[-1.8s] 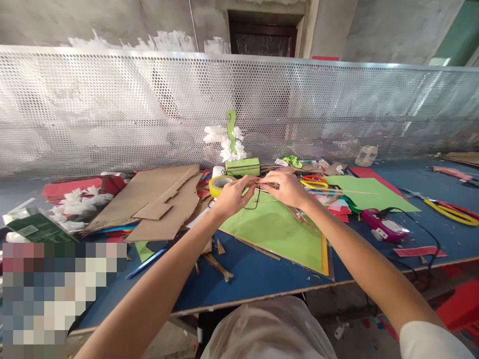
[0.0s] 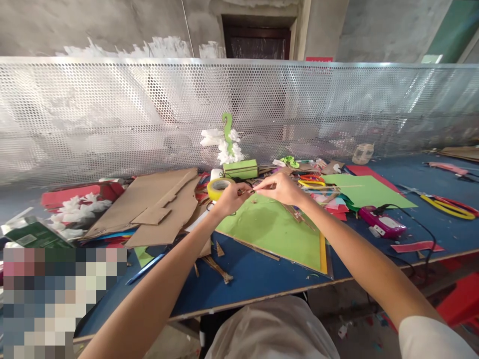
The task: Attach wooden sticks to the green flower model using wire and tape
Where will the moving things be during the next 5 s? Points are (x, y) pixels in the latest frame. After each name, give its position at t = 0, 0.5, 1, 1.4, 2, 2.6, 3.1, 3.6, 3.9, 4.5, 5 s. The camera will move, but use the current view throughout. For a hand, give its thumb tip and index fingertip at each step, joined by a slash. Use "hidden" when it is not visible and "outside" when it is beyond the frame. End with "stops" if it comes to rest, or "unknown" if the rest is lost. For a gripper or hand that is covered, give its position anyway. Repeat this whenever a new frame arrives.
thin black wire: (249, 190) (258, 192) (252, 190) (255, 193) (252, 192) (260, 194) (251, 191) (254, 189) (251, 190) (251, 188) (255, 195)
left hand: (254, 192)/(252, 195) (266, 204)/(264, 211) (250, 181)/(251, 185) (258, 203)/(258, 208) (250, 186)/(251, 191) (266, 204)/(263, 211) (248, 190)/(249, 195) (253, 187)/(255, 190) (250, 194)/(253, 198) (248, 188)/(250, 191) (252, 199)/(251, 202)

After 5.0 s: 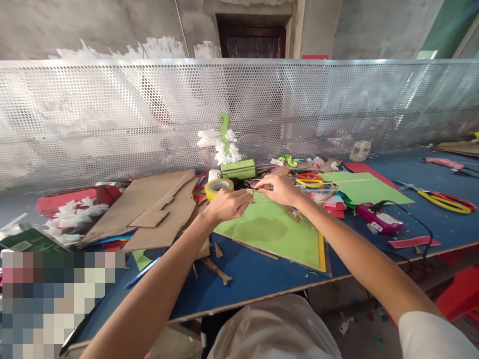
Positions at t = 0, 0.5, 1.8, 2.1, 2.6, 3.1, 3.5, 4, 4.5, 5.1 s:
thin black wire: (252, 194) (249, 195) (256, 197) (250, 198) (244, 187) (249, 193) (246, 197) (257, 196) (252, 194) (249, 188)
left hand: (250, 199)/(249, 202) (246, 199)/(244, 205) (257, 207)/(258, 212) (246, 208)/(240, 214) (233, 187)/(233, 189) (244, 184)/(246, 186) (251, 198)/(252, 203) (257, 206)/(254, 213) (252, 201)/(253, 206) (245, 189)/(247, 193)
right hand: (260, 190)/(253, 189) (259, 190)/(252, 190) (255, 190)/(250, 190) (258, 190)/(253, 190) (259, 193)/(253, 194) (254, 201)/(249, 202) (251, 197)/(246, 196) (260, 190)/(254, 190) (256, 191)/(250, 189) (256, 193)/(251, 192)

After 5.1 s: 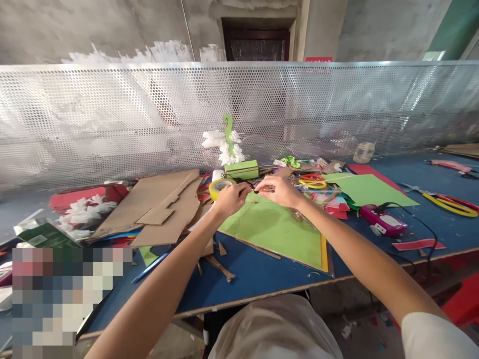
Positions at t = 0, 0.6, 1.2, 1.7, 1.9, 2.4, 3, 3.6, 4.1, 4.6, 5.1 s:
long thin wooden stick: (308, 182) (308, 181) (311, 185) (303, 190) (305, 188) (317, 178) (312, 173) (296, 176) (300, 175) (304, 169) (292, 178)
thin black wire: (252, 188) (253, 192) (259, 196) (254, 193) (254, 192) (260, 190) (259, 195) (254, 191) (256, 194) (258, 196) (256, 192)
left hand: (248, 189)/(251, 193) (249, 189)/(250, 192) (262, 204)/(258, 205) (253, 190)/(252, 197) (252, 193)/(255, 200) (259, 193)/(257, 195) (259, 200)/(255, 207) (251, 189)/(253, 193) (257, 200)/(256, 206) (254, 194)/(254, 198) (250, 188)/(249, 194)

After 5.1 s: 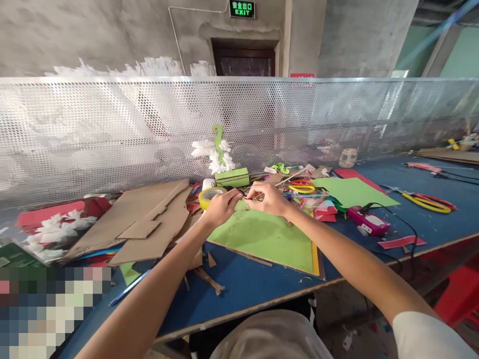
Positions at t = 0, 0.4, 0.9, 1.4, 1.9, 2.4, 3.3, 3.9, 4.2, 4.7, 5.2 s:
yellow tape roll: (209, 197) (209, 197) (209, 197) (209, 197) (209, 197) (210, 198) (208, 196) (233, 188) (237, 195) (245, 199) (242, 202)
long thin wooden stick: (281, 183) (273, 178) (272, 183) (291, 171) (287, 170) (291, 169) (295, 169) (300, 170) (284, 181) (285, 190) (285, 182)
thin black wire: (245, 198) (245, 199) (247, 206) (246, 209) (230, 217) (235, 204) (239, 213) (244, 210) (246, 220) (245, 218) (247, 222)
left hand: (240, 195)/(239, 201) (239, 194)/(236, 201) (247, 210)/(243, 216) (235, 210)/(242, 212) (246, 208)/(245, 211) (221, 189)/(223, 196) (208, 199)/(208, 195) (217, 198)/(230, 194) (229, 204)/(239, 196) (243, 209)/(250, 201) (244, 214)/(240, 180)
right hand: (247, 202)/(250, 202) (250, 205)/(254, 206) (248, 201)/(246, 199) (248, 199)/(248, 201) (246, 206)/(244, 208) (247, 207)/(246, 208) (249, 203)/(250, 205) (257, 200)/(256, 202) (254, 219)/(253, 222) (253, 216)/(250, 216) (253, 220)/(250, 221)

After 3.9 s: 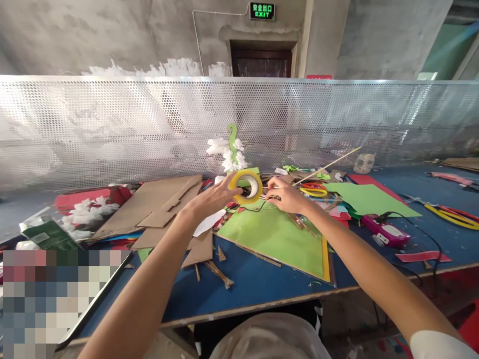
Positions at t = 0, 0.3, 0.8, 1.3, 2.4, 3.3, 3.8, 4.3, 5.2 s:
yellow tape roll: (245, 186) (249, 194) (257, 198) (254, 201) (258, 195) (254, 194) stops
long thin wooden stick: (314, 173) (297, 183) (297, 193) (298, 184) (301, 199) (306, 194) (313, 188) (317, 187) (313, 190)
thin black wire: (254, 209) (256, 219) (255, 217) (257, 221) (252, 214) (250, 217) stops
left hand: (229, 195)/(242, 193) (241, 203)/(251, 195) (254, 208)/(262, 200) (255, 214)/(253, 179) (249, 202)/(256, 193) (257, 196)/(260, 195) (257, 192)/(261, 196) stops
right hand: (268, 200)/(267, 202) (264, 219)/(263, 222) (263, 216)/(261, 215) (263, 219)/(260, 221) (257, 210)/(256, 209) (255, 213)/(253, 212) stops

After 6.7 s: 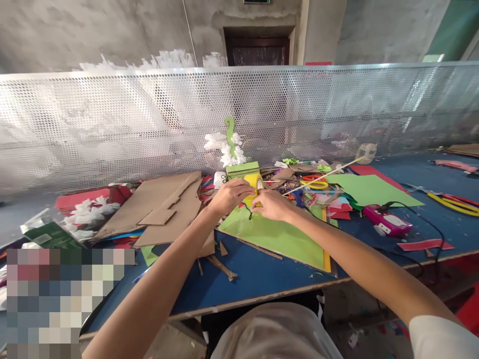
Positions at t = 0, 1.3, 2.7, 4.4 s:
yellow tape roll: (252, 188) (252, 188) (247, 179) (232, 185)
left hand: (252, 193)/(256, 193) (249, 188)/(251, 192) (237, 161)/(240, 165) (220, 144)/(227, 147)
right hand: (253, 209)/(252, 210) (252, 209)/(252, 210) (243, 185)/(243, 186) (224, 185)/(226, 185)

